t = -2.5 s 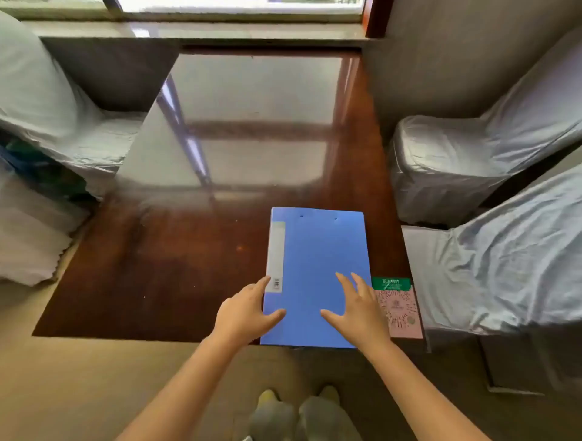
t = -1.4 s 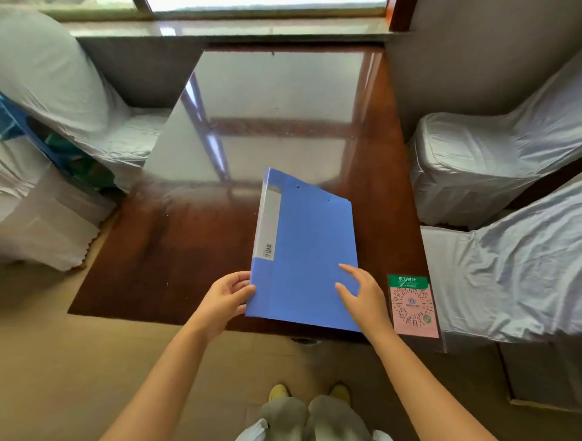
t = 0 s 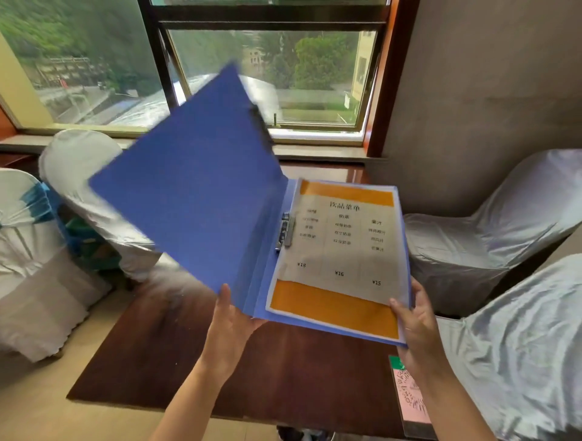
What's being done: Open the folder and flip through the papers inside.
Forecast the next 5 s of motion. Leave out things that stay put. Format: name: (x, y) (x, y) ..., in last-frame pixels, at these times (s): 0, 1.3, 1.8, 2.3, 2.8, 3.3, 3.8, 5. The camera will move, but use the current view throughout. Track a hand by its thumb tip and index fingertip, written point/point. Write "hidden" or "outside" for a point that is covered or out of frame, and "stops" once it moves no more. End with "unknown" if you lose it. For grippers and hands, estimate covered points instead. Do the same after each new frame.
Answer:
blue folder: (266, 236) (263, 246) (266, 247) (270, 247) (274, 247) (270, 243) (260, 247) (260, 244)
orange-bordered menu sheet: (339, 256) (345, 251) (359, 245) (263, 216) (243, 238) (227, 237) (217, 241) hidden
orange-bordered menu sheet: hidden hidden hidden hidden (363, 245) (355, 240) (346, 242) (223, 239)
left hand: (265, 289)/(260, 277) (260, 327)/(255, 309) (263, 327)/(262, 318) unknown
right hand: (387, 298)/(396, 274) (403, 296)/(403, 277) (443, 270)/(415, 265) (243, 331)/(245, 278) (361, 288)/(367, 254) (428, 302)/(421, 282) (419, 280)/(413, 270) (342, 277)/(341, 247)

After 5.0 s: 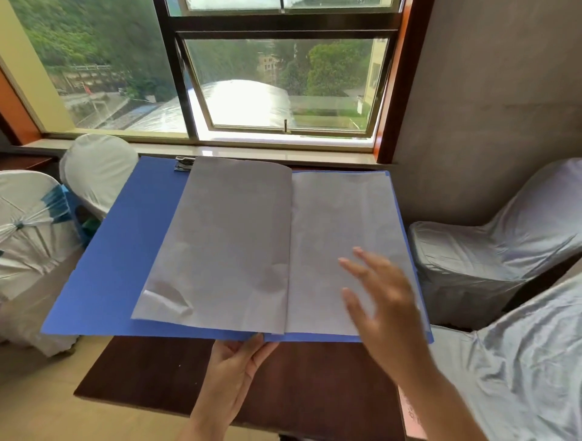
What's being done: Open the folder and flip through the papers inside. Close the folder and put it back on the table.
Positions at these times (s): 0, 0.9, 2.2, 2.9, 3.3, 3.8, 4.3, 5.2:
blue folder: (262, 251) (261, 257) (269, 262) (256, 261) (246, 255) (250, 259) (318, 266) (333, 333)
drink photo menu sheet with blank back: (346, 247) (344, 255) (231, 250) (215, 254) (211, 243) (216, 241) hidden hidden
left hand: (259, 336)/(249, 304) (255, 341)/(249, 309) (255, 339)/(256, 329) (247, 348)/(236, 309) (241, 349)/(234, 310) (236, 309)/(251, 311) (243, 319)/(253, 299) (282, 366)/(285, 350)
right hand: (342, 288)/(342, 257) (407, 298)/(403, 293) (229, 361)/(210, 321) (399, 304)/(404, 267) (392, 310)/(401, 274) (381, 314)/(391, 274) (401, 290)/(391, 260) (384, 370)/(381, 344)

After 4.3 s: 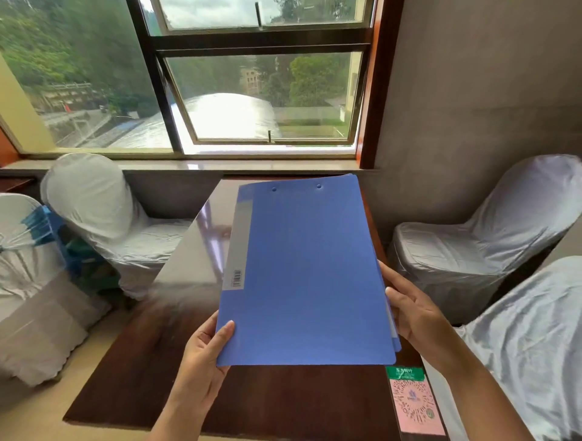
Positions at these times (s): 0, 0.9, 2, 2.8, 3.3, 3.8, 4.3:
blue folder: (305, 270) (325, 336) (331, 352) (334, 359) stops
left hand: (234, 326)/(242, 306) (276, 372)/(278, 356) outside/(303, 411) outside/(306, 423) stops
right hand: (382, 287)/(371, 259) (376, 369)/(371, 343) outside/(378, 419) outside/(386, 428) stops

